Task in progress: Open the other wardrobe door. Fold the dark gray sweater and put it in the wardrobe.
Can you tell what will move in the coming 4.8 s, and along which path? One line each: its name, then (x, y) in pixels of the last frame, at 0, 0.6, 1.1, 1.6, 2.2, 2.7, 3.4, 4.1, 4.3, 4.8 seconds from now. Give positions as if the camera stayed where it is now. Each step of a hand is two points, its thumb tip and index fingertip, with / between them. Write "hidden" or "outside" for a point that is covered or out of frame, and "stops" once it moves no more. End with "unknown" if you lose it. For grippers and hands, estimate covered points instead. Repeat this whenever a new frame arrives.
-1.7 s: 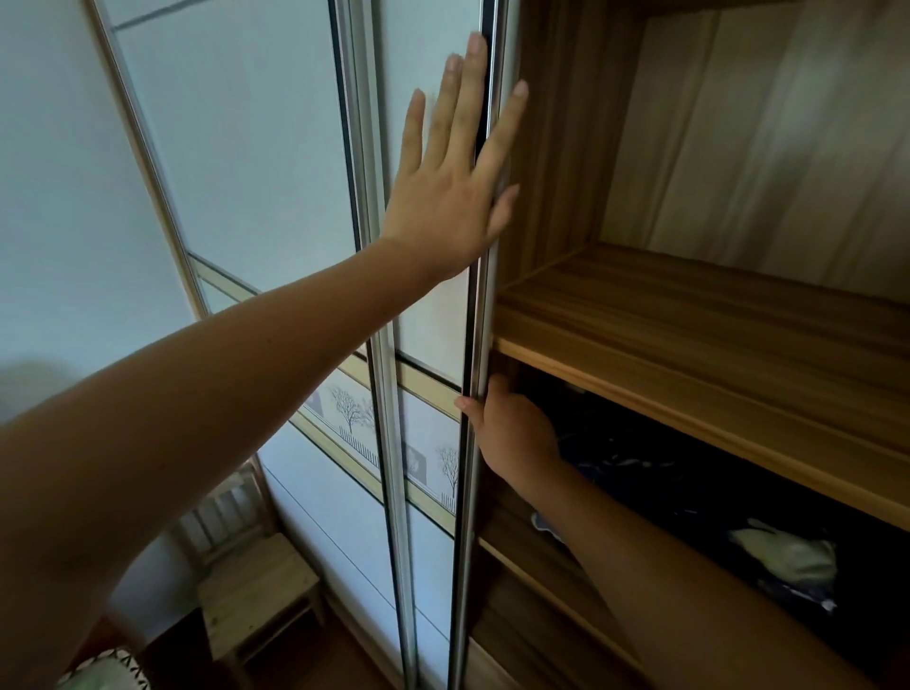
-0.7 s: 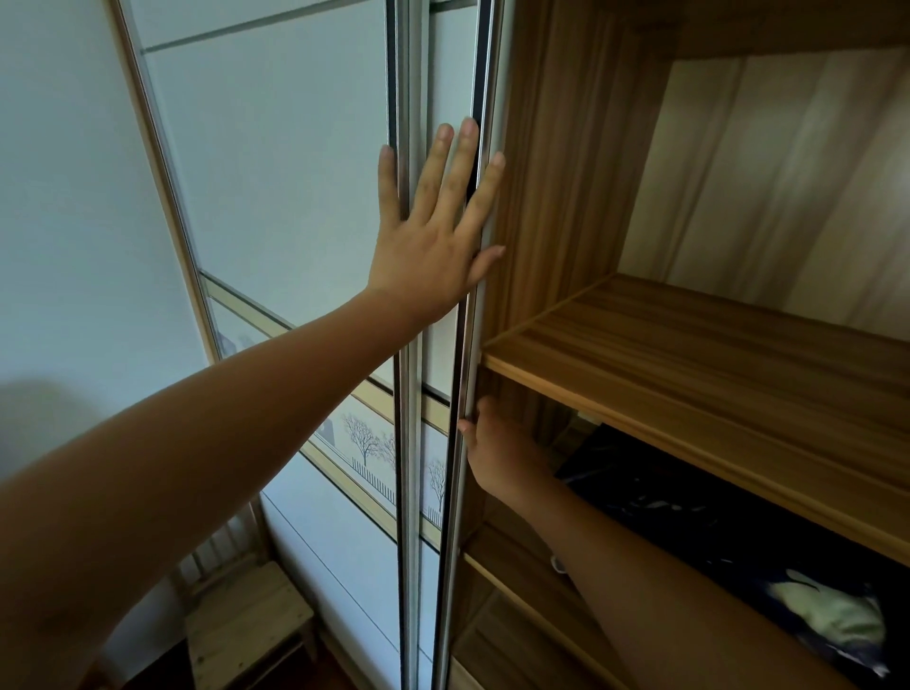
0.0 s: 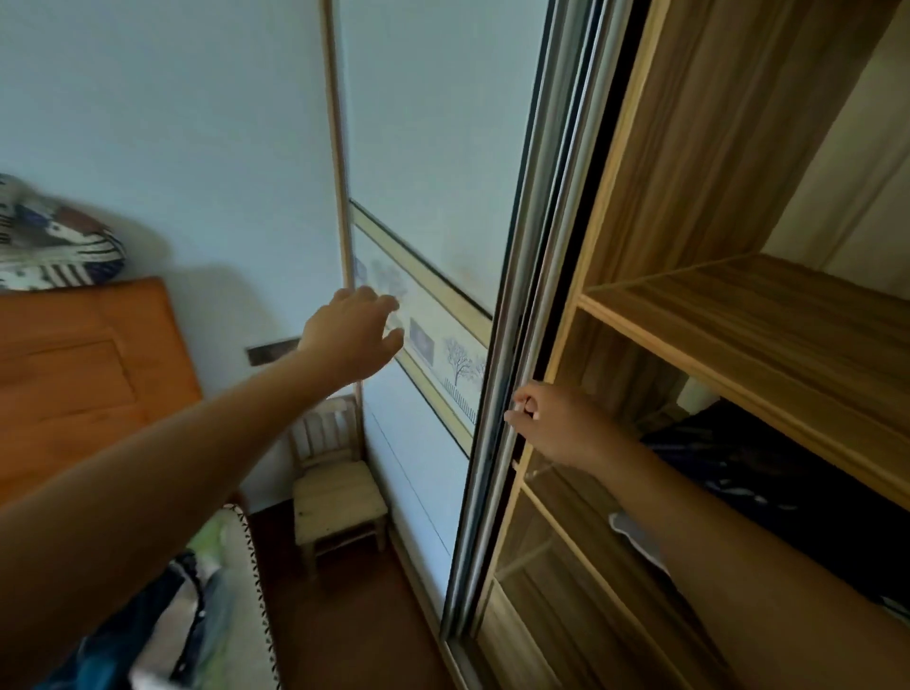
left hand: (400, 329)/(394, 302) (109, 614)/(80, 591) outside unknown
right hand: (506, 409)/(513, 401) (255, 538)/(264, 519) outside unknown

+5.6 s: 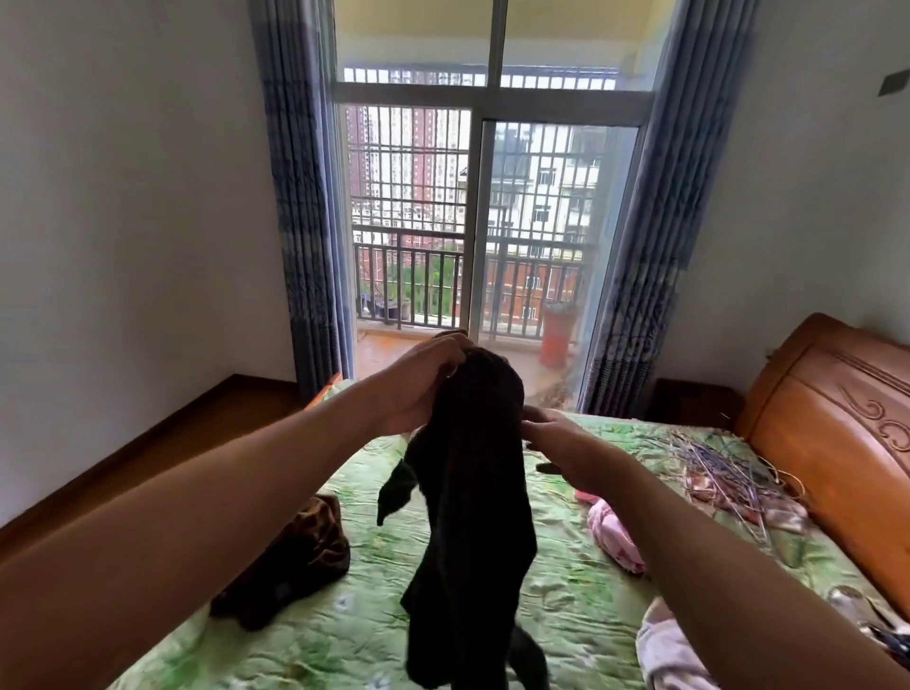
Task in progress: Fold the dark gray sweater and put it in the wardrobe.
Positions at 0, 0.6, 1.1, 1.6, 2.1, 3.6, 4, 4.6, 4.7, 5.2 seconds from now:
dark gray sweater: (473, 512) (467, 543) (468, 521) (470, 492) (489, 545) (503, 409) (501, 525) outside outside outside
left hand: (470, 365)/(476, 360) (444, 433)/(447, 425) (474, 413)/(467, 376) (402, 456)/(409, 437) (391, 425)/(377, 413) (423, 311)/(405, 316) (415, 516)/(423, 503) outside outside outside
right hand: (502, 424)/(494, 423) (485, 413)/(475, 364) (502, 465)/(491, 439) (536, 400)/(544, 372) (610, 461)/(584, 443) (603, 313)/(626, 309) (592, 527)/(589, 505) outside outside outside

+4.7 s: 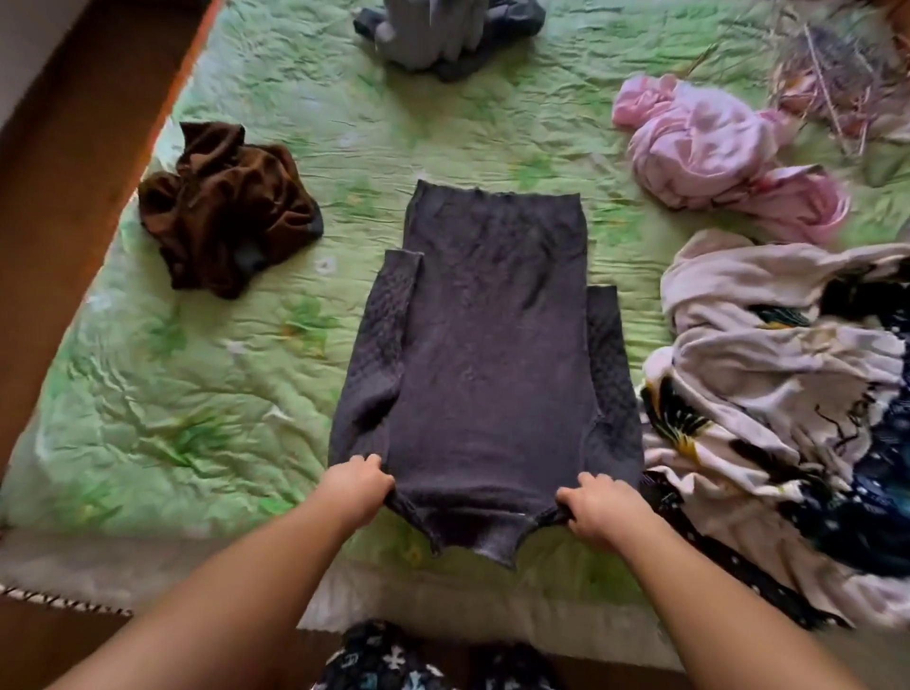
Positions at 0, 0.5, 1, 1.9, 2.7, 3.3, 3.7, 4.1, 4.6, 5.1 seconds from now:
dark gray sweater: (492, 367) (489, 364) (454, 336) (495, 359) (493, 349) (497, 370) (495, 369) (503, 366) (490, 365) (487, 365)
left hand: (372, 491)/(381, 485) (382, 486)/(369, 463) (364, 471)/(353, 454) (436, 431)/(430, 413) (413, 372)/(403, 371) (414, 394)/(404, 359) (529, 457)/(542, 433) (581, 448)/(569, 420) (515, 433)/(519, 409) (516, 423)/(509, 414)
right hand: (569, 514)/(561, 498) (478, 458)/(486, 447) (381, 359)/(350, 349) (471, 357)/(476, 338) (462, 273)/(462, 277) (535, 333)/(542, 327) (616, 406)/(628, 408) (587, 358)/(577, 367) (550, 354)/(555, 349) (527, 312)/(532, 334)

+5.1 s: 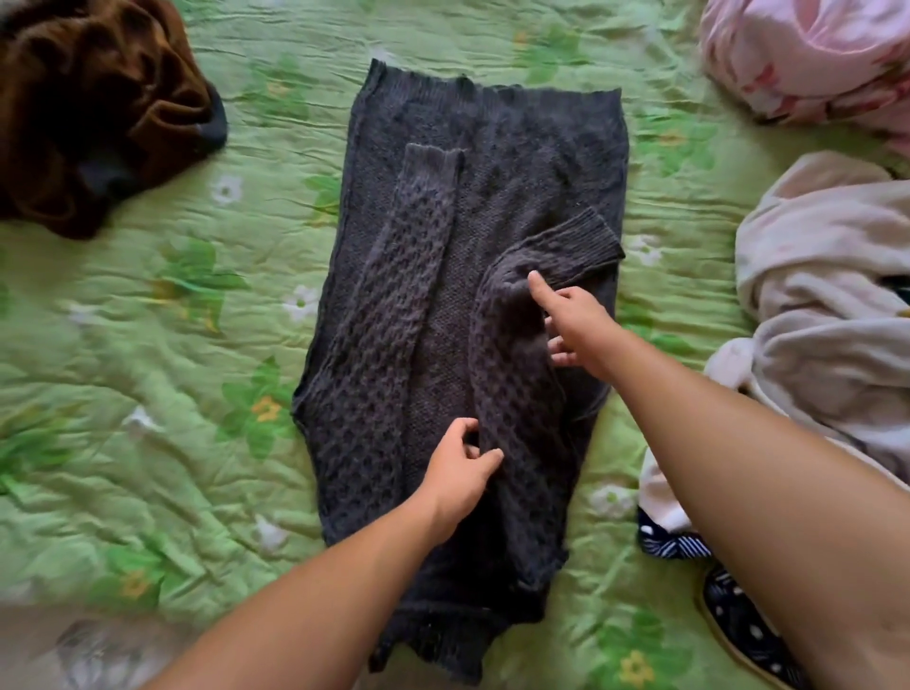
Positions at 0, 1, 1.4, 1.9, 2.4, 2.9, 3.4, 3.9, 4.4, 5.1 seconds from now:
dark gray sweater: (462, 356) (470, 338) (471, 319) (464, 326) (460, 356) (452, 375) (466, 232) (468, 238) (469, 365) (463, 366)
left hand: (501, 447)/(492, 431) (440, 308)/(434, 281) (407, 235)/(422, 216) (424, 322)/(414, 272) (390, 546)/(375, 479) (357, 515)/(359, 504) (360, 315)/(361, 275) (367, 341)/(393, 319) (392, 498)/(380, 446) (386, 343)/(386, 303)
right hand: (528, 276)/(533, 308) (531, 264)/(540, 224) (545, 241)/(534, 211) (495, 330)/(516, 288) (487, 537)/(513, 473) (514, 536)/(513, 519) (529, 330)/(550, 306) (534, 364)/(522, 343) (489, 503)/(524, 482) (541, 347)/(543, 328)

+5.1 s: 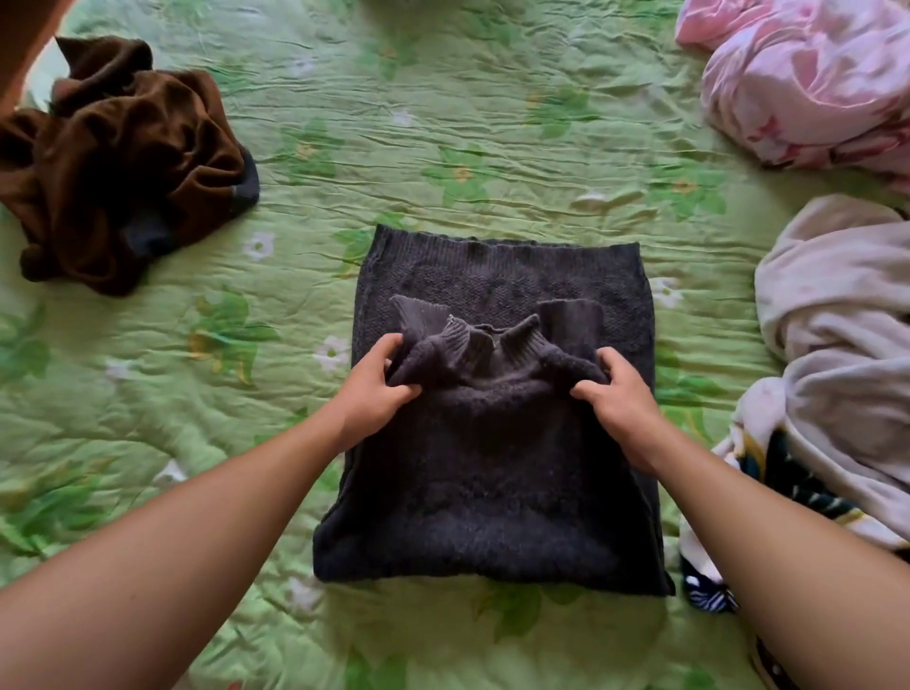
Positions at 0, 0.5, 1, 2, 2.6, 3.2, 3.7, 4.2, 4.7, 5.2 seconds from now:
dark gray sweater: (495, 413) (498, 387) (499, 387) (494, 383) (493, 389) (528, 385) (585, 381) (586, 392) (501, 374) (500, 373)
left hand: (418, 392)/(416, 352) (411, 309)/(397, 249) (398, 309)/(388, 283) (434, 403)/(423, 351) (392, 444)/(349, 409) (476, 477)/(452, 429) (633, 502)/(619, 446) (553, 490)/(526, 452) (396, 341)/(366, 292) (468, 401)/(455, 348)
right hand: (572, 392)/(573, 373) (581, 305)/(605, 274) (585, 304)/(594, 296) (517, 410)/(532, 357) (392, 337)/(343, 311) (496, 301)/(474, 290) (649, 348)/(632, 332) (601, 315)/(610, 312) (594, 387)/(601, 432) (494, 387)/(504, 336)

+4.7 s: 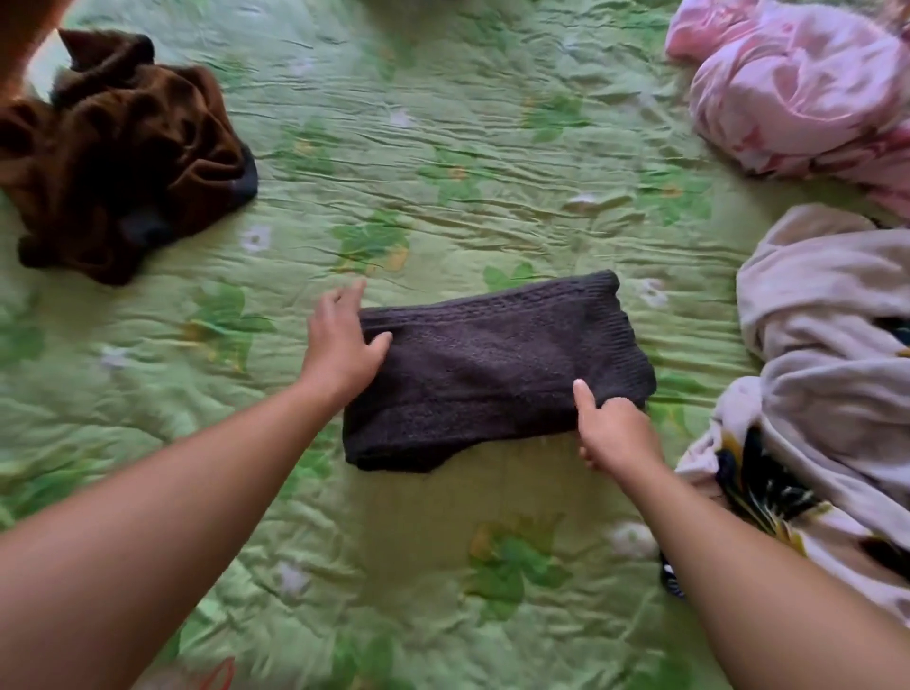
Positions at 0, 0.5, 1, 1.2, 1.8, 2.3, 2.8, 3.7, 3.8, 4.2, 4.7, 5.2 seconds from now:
dark gray sweater: (491, 367) (490, 367) (486, 370) (494, 374) (638, 392) hidden hidden hidden hidden hidden hidden hidden
left hand: (389, 334)/(361, 285) (458, 394)/(446, 342) (407, 376)/(341, 339) (405, 374)/(381, 369) (438, 275)/(407, 217) unknown
right hand: (580, 381)/(586, 426) (484, 381)/(494, 332) (571, 329)/(621, 300) (578, 345)/(591, 351) (883, 350)/(892, 341) unknown

